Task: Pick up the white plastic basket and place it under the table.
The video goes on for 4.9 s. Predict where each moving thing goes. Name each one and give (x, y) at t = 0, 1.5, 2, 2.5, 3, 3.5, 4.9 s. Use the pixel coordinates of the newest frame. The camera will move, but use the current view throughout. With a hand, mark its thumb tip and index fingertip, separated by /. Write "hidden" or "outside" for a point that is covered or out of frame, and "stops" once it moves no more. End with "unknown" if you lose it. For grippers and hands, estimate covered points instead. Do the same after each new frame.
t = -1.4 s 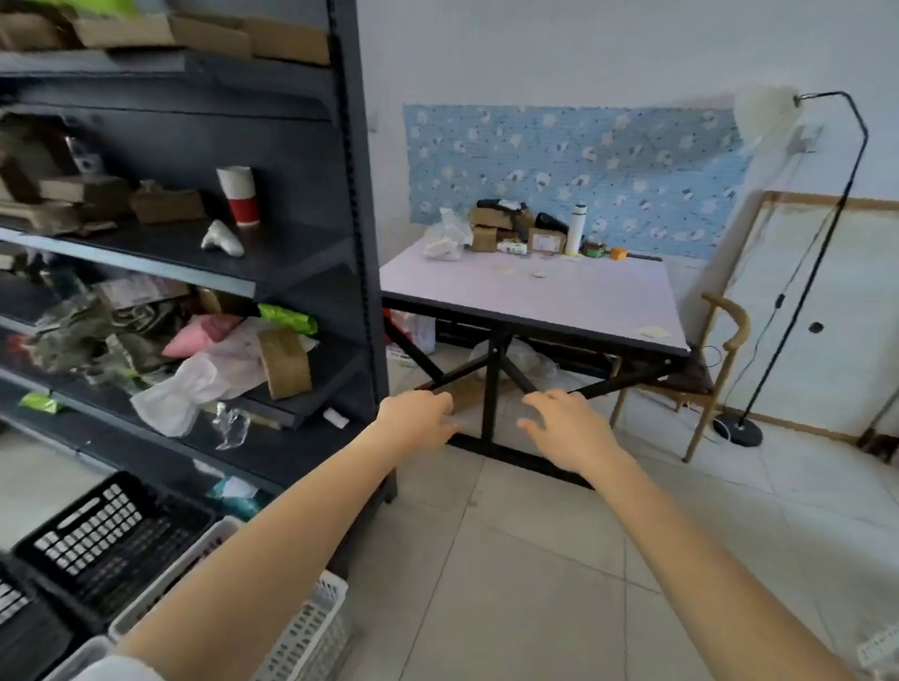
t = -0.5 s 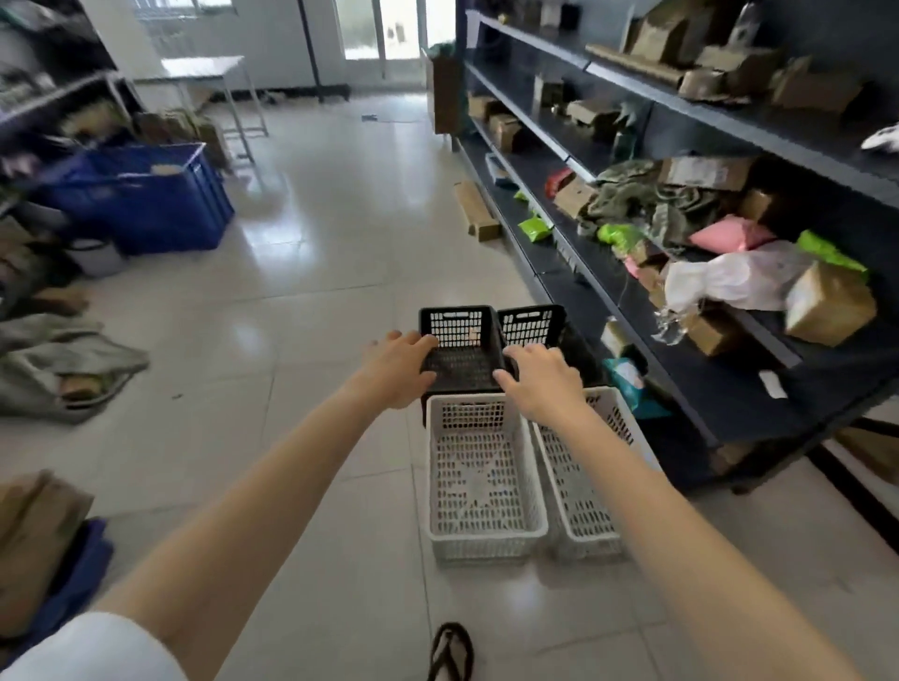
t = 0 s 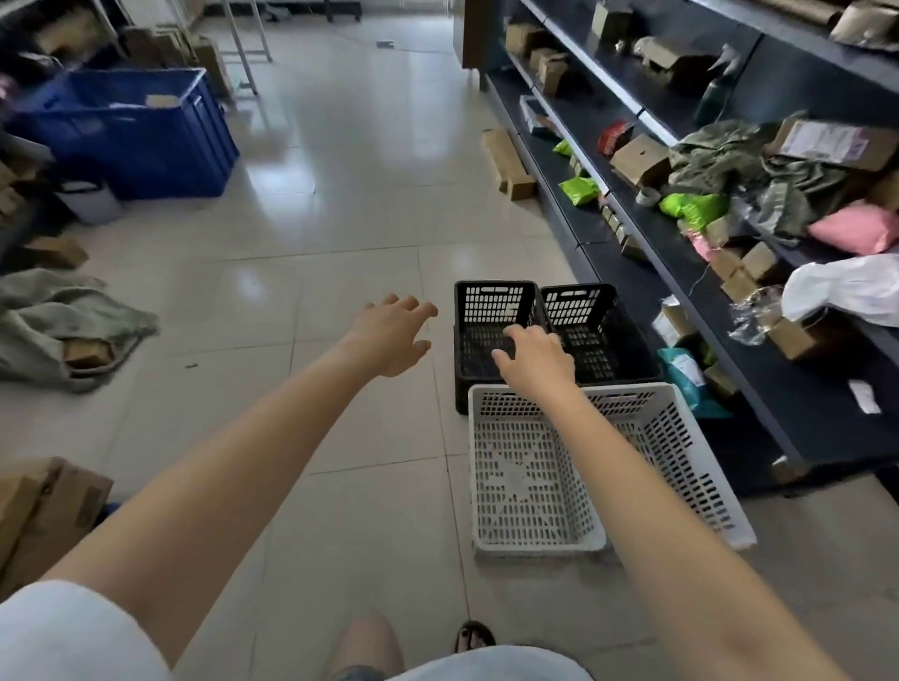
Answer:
white plastic basket: (528, 472) (528, 472) (520, 471) (513, 475) (513, 491) (560, 507) outside
left hand: (430, 337)/(434, 305) (527, 343)/(541, 345) (512, 387)/(526, 388) (509, 386)/(525, 389) (520, 396)/(537, 402) (582, 384)/(598, 388) outside
right hand: (497, 349)/(508, 330) (564, 436)/(588, 446) (536, 501)/(553, 512) (530, 544)/(550, 544) (529, 568)/(546, 569) (598, 631)/(611, 626) outside

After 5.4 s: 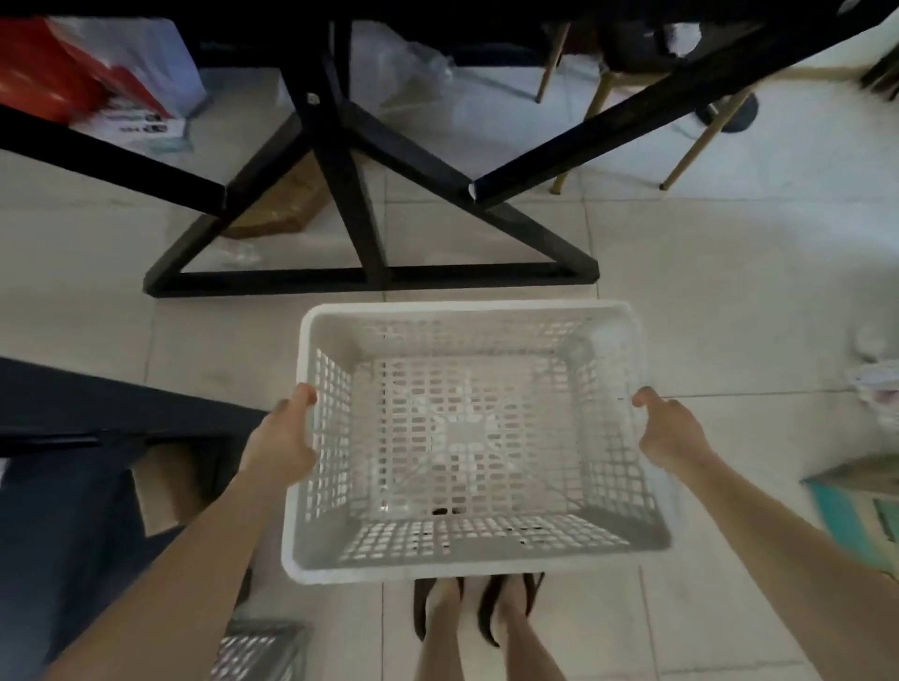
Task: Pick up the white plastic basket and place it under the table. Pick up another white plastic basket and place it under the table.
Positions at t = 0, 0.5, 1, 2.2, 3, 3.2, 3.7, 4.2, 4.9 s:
white plastic basket: (471, 438) (476, 394) (476, 388) (458, 412) stops
white plastic basket: (260, 656) (260, 656) (260, 656) (260, 656) (260, 656) (260, 656) (260, 656) (260, 656) outside
left hand: (302, 448)/(313, 401) (363, 404)/(365, 372) (363, 397)/(366, 379) outside unknown
right hand: (661, 431)/(635, 398) (611, 402)/(596, 374) (605, 396)/(592, 369) outside/(430, 614) unknown

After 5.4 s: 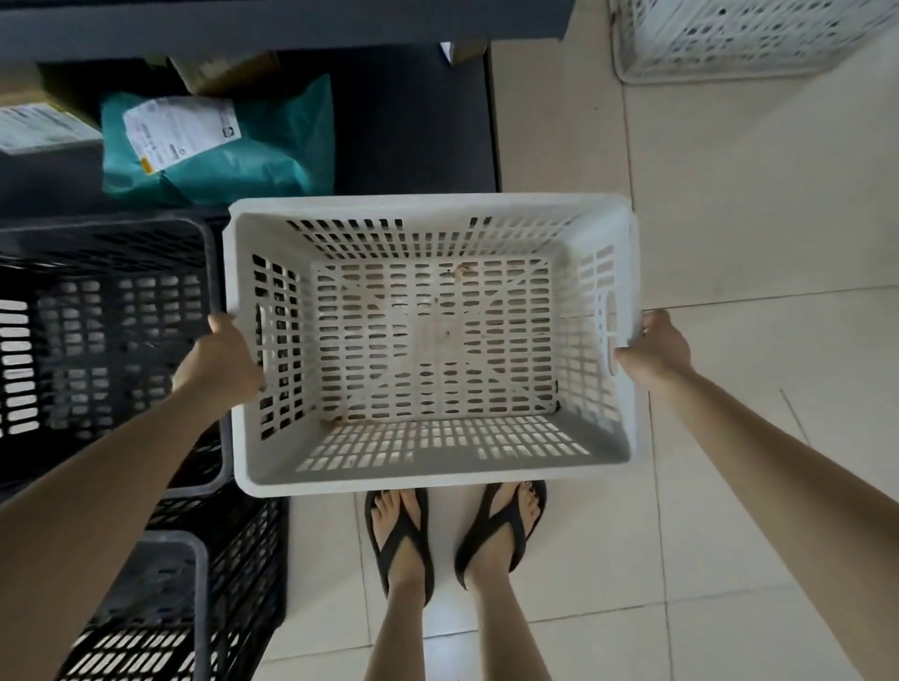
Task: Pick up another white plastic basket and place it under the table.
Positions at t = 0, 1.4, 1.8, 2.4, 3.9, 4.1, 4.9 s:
white plastic basket: (435, 343) outside outside outside outside outside outside
left hand: (239, 373)/(218, 322) outside outside outside outside outside outside
right hand: (627, 354)/(639, 332) outside unknown

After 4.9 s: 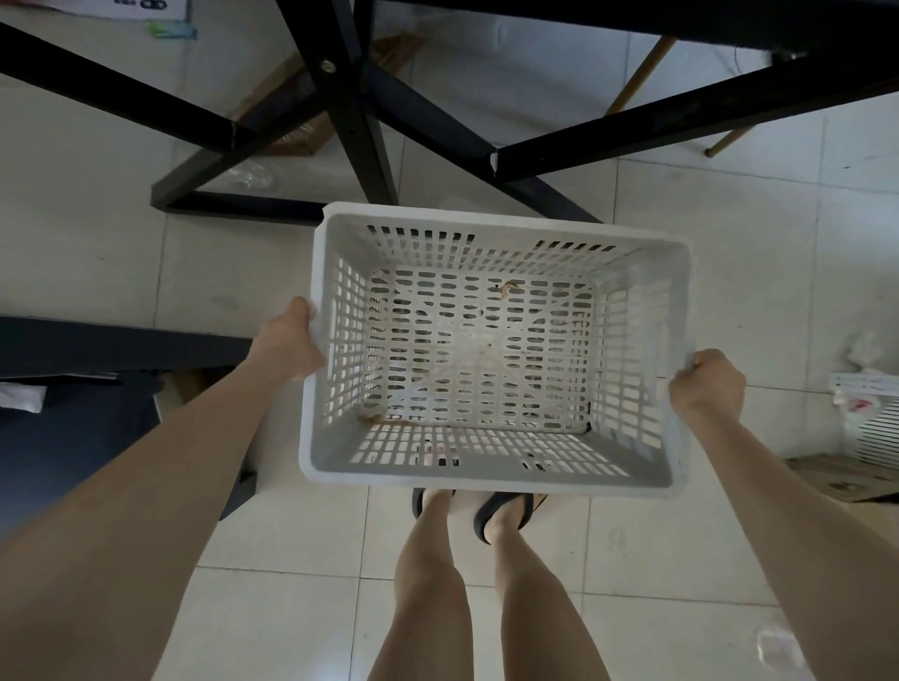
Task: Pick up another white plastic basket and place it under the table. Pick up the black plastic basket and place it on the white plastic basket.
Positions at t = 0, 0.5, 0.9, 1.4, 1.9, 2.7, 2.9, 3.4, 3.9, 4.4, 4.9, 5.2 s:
left hand: (308, 357)/(307, 328) (308, 359)/(309, 331) (314, 364)/(304, 318) (303, 467)/(282, 422) outside unknown
right hand: (691, 379)/(696, 374) (688, 389)/(699, 378) (678, 395)/(699, 375) (679, 415)/(681, 376) outside unknown

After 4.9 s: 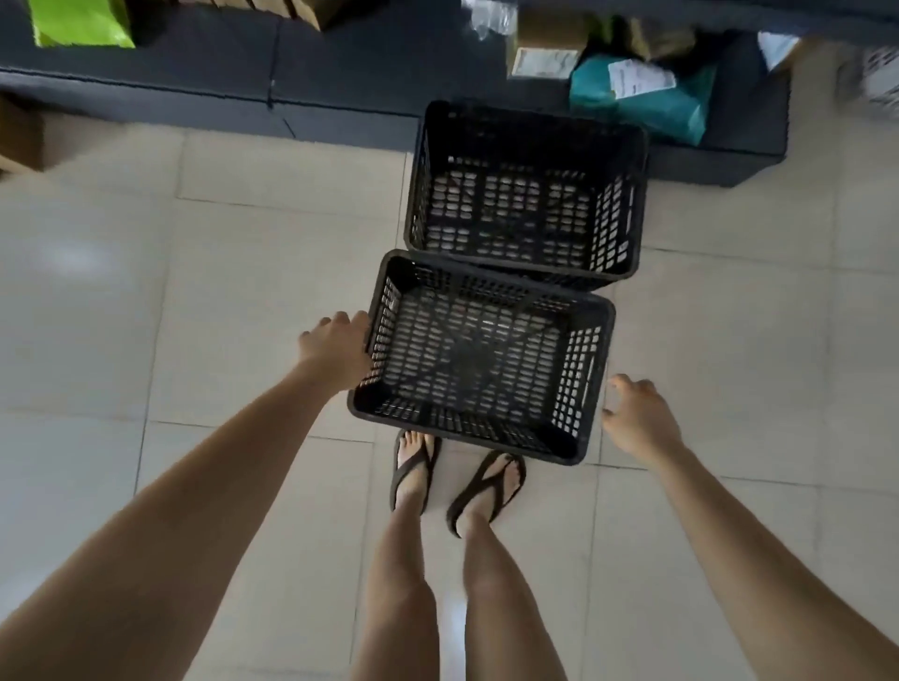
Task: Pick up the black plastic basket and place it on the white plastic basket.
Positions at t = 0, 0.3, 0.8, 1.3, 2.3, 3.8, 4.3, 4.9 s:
black plastic basket: (480, 357) (480, 357) (474, 363) (514, 386) outside outside outside outside
left hand: (363, 349)/(362, 320) (370, 347)/(377, 321) (375, 342)/(383, 320) (400, 357)/(411, 332) outside outside outside outside
right hand: (603, 410)/(608, 382) (587, 390)/(594, 367) (593, 393)/(590, 365) (657, 428)/(655, 398) outside outside outside outside

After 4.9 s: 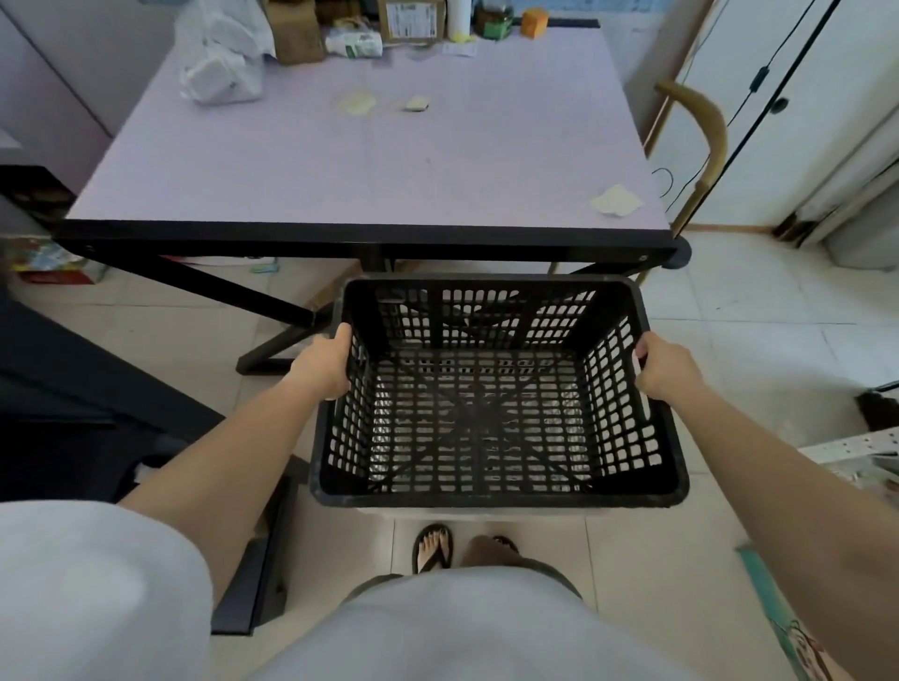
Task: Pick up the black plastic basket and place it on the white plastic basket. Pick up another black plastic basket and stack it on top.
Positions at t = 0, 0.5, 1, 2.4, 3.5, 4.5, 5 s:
black plastic basket: (492, 397) (492, 402) (492, 405) (493, 491) hidden hidden hidden
left hand: (339, 381)/(344, 340) (343, 380)/(346, 339) (339, 389)/(342, 349) outside unknown
right hand: (642, 376)/(640, 358) (647, 385)/(644, 361) (645, 387)/(644, 360) (169, 667)/(139, 647) outside outside outside

